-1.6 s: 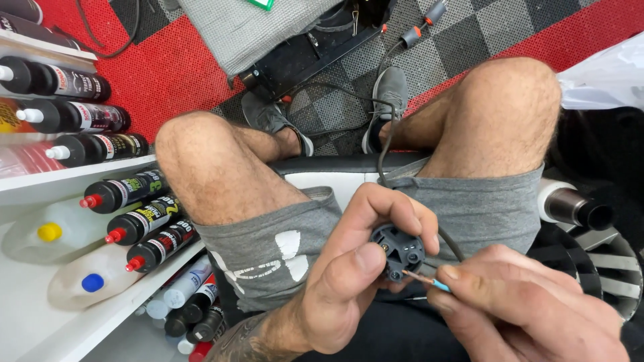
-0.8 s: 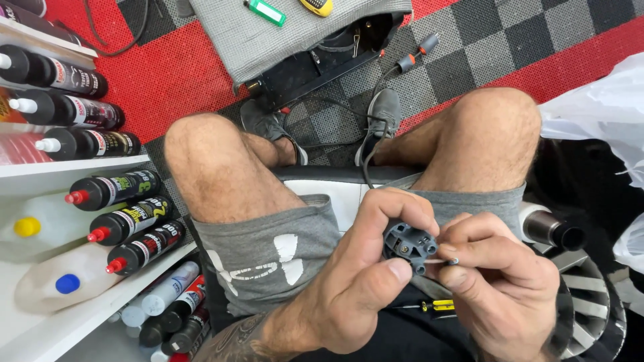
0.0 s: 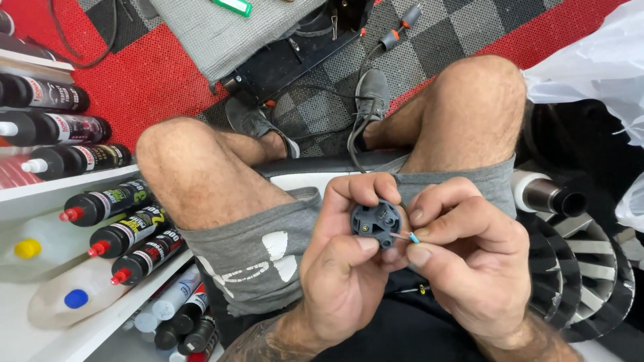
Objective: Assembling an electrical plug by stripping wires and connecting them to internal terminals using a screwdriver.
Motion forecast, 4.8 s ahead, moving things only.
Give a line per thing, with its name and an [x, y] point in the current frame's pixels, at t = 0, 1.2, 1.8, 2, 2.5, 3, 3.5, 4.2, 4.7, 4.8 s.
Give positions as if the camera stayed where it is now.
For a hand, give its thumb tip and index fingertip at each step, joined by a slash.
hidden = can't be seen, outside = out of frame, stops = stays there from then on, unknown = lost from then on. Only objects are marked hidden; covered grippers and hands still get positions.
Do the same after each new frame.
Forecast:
round dark gray plug insert: [375, 223] [381, 225] [384, 235] [385, 241] [388, 252] [385, 252] [389, 251] [387, 245] [393, 246] [395, 246]
gray power cable with stripped wires: [352, 153] [404, 160] [421, 164] [423, 160] [434, 161] [444, 156] [447, 154] [449, 155] stops
left hand: [370, 245]/[369, 203] [381, 252]/[362, 215] [386, 262]/[362, 229] [392, 267]/[362, 236] [401, 276]/[366, 254] [399, 277]/[362, 257] [400, 276]/[367, 248] [395, 271]/[365, 244] [402, 276]/[374, 241] [402, 277]/[376, 241]
right hand: [413, 252]/[425, 242] [412, 246]/[424, 240] [426, 244]/[426, 254] [423, 244]/[428, 260] [433, 252]/[439, 273] [434, 255]/[446, 276] [436, 255]/[442, 272] [434, 254]/[436, 262] [436, 256]/[445, 263] [436, 253]/[445, 265]

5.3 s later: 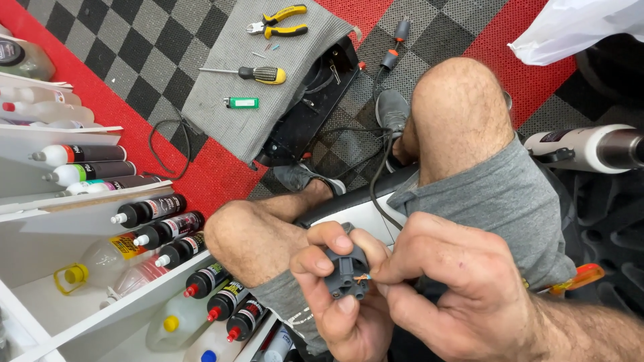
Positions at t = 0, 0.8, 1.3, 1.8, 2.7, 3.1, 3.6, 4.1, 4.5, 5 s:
gray power cable with stripped wires: [372, 189] [376, 189] [363, 196] [354, 197] [344, 198] [342, 199] [328, 205] [328, 205] [337, 203] [339, 210]
left hand: [352, 299]/[330, 271] [352, 298]/[335, 271] [349, 305]/[332, 271] [358, 306]/[342, 269] [351, 296]/[344, 259] [352, 296]/[347, 261] [347, 298]/[342, 261] [345, 298]/[340, 273] [344, 303]/[343, 265] [353, 305]/[341, 273]
right hand: [380, 275]/[382, 283] [379, 279]/[375, 276] [381, 277]/[370, 270] [384, 277]/[385, 253] [391, 275]/[388, 238] [390, 259]/[410, 220] [379, 274]/[390, 252] [376, 275]/[379, 274] [373, 278]/[385, 276] [373, 279]/[391, 289]

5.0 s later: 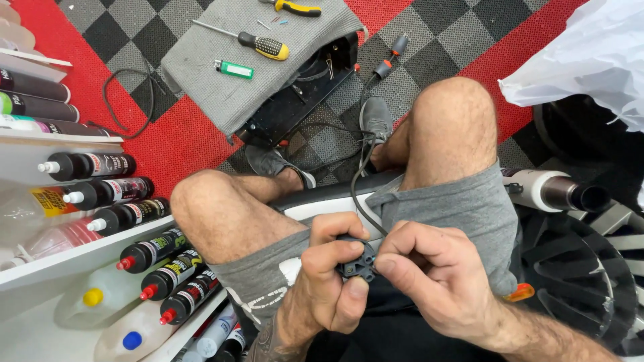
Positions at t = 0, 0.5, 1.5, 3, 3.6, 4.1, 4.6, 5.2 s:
round dark gray plug insert: [357, 261] [351, 265] [361, 256] [359, 243] [365, 257] [362, 254] stops
gray power cable with stripped wires: [354, 190] [349, 190] [349, 182] [349, 181] [350, 183] [352, 183] [345, 183] [341, 180]
left hand: [359, 284]/[351, 251] [346, 283]/[341, 258] [353, 272]/[359, 249] [371, 257]/[376, 227] [375, 265]/[380, 238] [376, 274]/[378, 235] [379, 267]/[375, 232] [381, 257]/[377, 235]
right hand: [381, 261]/[392, 274] [378, 271]/[378, 266] [387, 265]/[408, 251] [384, 269]/[380, 260] [386, 266]/[394, 288] [384, 269]/[381, 269] [383, 286]/[398, 274] [384, 274]/[422, 259]

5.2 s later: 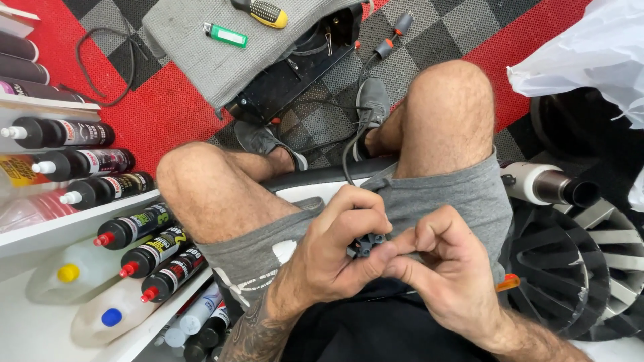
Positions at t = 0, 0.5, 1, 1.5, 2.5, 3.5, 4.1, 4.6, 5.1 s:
round dark gray plug insert: [366, 243] [370, 232] [387, 223] [389, 228] [387, 229] [441, 190] [452, 177] [456, 179] [458, 178]
gray power cable with stripped wires: [345, 163] [348, 161] [346, 163] [343, 163] [349, 162] [359, 132] [361, 136] [360, 140] [357, 141]
long screwdriver with yellow and black handle: [426, 290] [426, 290] [426, 290] [426, 290] [426, 290] [430, 291] [584, 288] [594, 285] [604, 281]
left hand: [390, 249]/[386, 226] [385, 246]/[381, 202] [397, 248]/[373, 217] [389, 248]/[378, 233] [386, 252]/[379, 244] [440, 202]/[429, 200] [452, 184]/[444, 182] [455, 185]/[448, 183] [455, 181]/[451, 188]
right hand: [386, 264]/[427, 251] [389, 264]/[414, 237] [394, 263]/[419, 234] [391, 266]/[418, 243] [407, 249]/[405, 250] [457, 300]/[456, 282] outside unknown

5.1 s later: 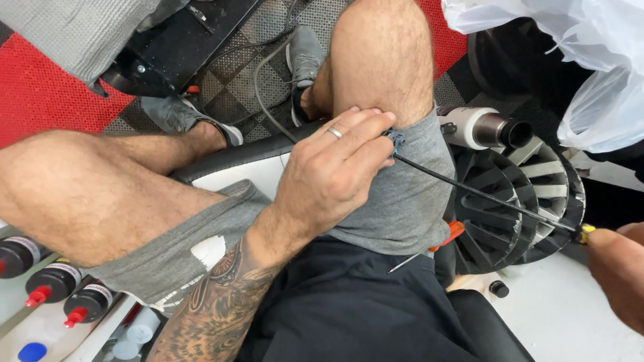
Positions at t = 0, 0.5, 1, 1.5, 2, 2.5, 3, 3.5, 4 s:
round dark gray plug insert: [392, 140] [390, 140] [390, 139] [390, 137] [387, 138] [387, 139] [383, 137] [382, 154] [385, 186]
gray power cable with stripped wires: [262, 106] [252, 107] [251, 112] [251, 112] [247, 112] [248, 109] [245, 100] [253, 99] [273, 105]
long screwdriver with yellow and black handle: [538, 217] [545, 203] [548, 197] [547, 193] [530, 192] [535, 189] [539, 185] [520, 195] [518, 237]
left hand: [389, 144]/[386, 153] [371, 136]/[384, 151] [365, 139]/[385, 150] [366, 140]/[385, 150] [362, 139]/[380, 148] [368, 140]/[382, 149] [368, 143]/[380, 150] [398, 172]/[391, 129] [423, 205]/[414, 165]
right hand: [598, 243]/[626, 262] [569, 222]/[608, 209] [571, 220]/[602, 220] [578, 202]/[588, 220] [552, 216]/[549, 192] unknown

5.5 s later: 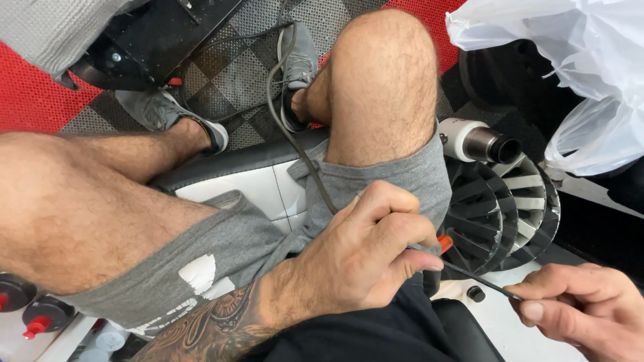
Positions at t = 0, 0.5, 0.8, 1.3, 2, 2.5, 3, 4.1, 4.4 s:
round dark gray plug insert: [418, 248] [369, 260] [350, 244] [352, 263] [354, 266] [357, 253] [369, 250] [416, 230] [425, 220]
gray power cable with stripped wires: [287, 136] [299, 118] [289, 133] [277, 145] [271, 141] [269, 150] [280, 150] [306, 149] [293, 149]
long screwdriver with yellow and black handle: [500, 290] [505, 296] [493, 206] [554, 229] [556, 150] [455, 139] [438, 142] [481, 206] [555, 211]
left hand: [438, 261]/[425, 232] [433, 292]/[399, 243] [350, 249]/[346, 228] [349, 270]/[353, 251] [380, 284]/[371, 251] [358, 265]/[371, 224] [370, 289]/[388, 219] [403, 252]/[431, 170] [407, 239]/[391, 209]
right hand: [525, 312]/[505, 297] [555, 336]/[521, 304] [410, 293]/[454, 283] [376, 268]/[444, 275] [384, 254]/[443, 243] [370, 255]/[411, 221] [359, 259]/[406, 220] [427, 245]/[466, 254] [429, 242]/[476, 244]

